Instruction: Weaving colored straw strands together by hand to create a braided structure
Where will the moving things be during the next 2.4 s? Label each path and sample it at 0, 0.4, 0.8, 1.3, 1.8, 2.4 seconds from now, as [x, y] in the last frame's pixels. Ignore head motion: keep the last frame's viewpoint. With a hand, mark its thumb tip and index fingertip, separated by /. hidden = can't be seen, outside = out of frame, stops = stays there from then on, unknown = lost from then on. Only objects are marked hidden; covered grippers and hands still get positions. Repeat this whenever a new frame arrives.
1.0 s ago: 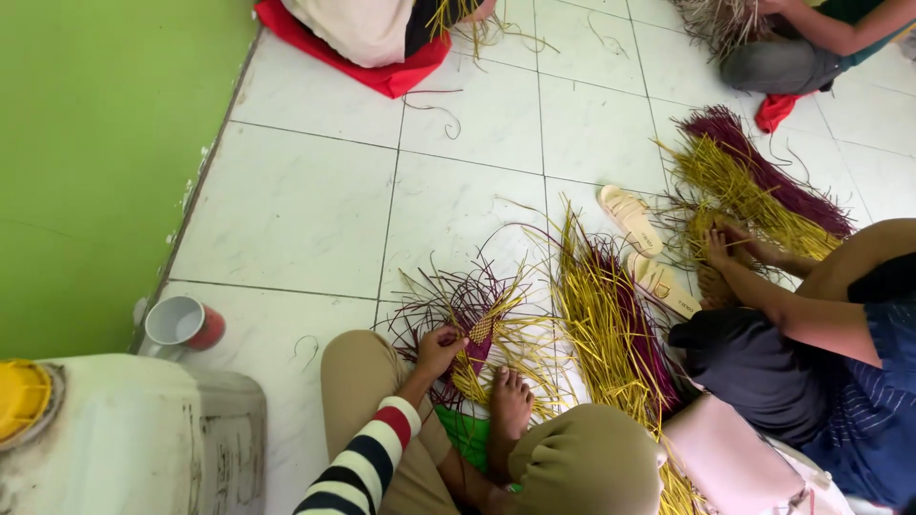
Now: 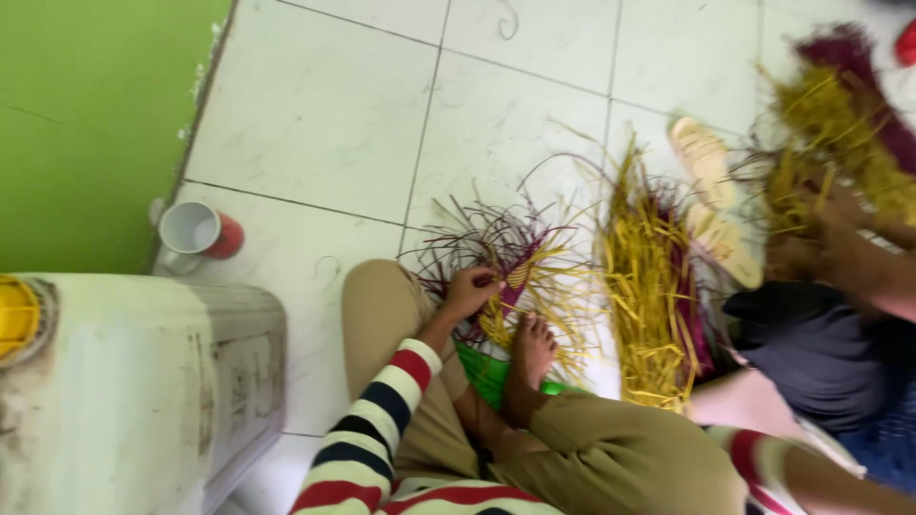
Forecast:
right hand: [591, 283]/[587, 277] [515, 272]/[509, 263] [511, 272]/[509, 259] [521, 264]/[516, 254] [524, 255]/[523, 258] [518, 242]/[525, 244]

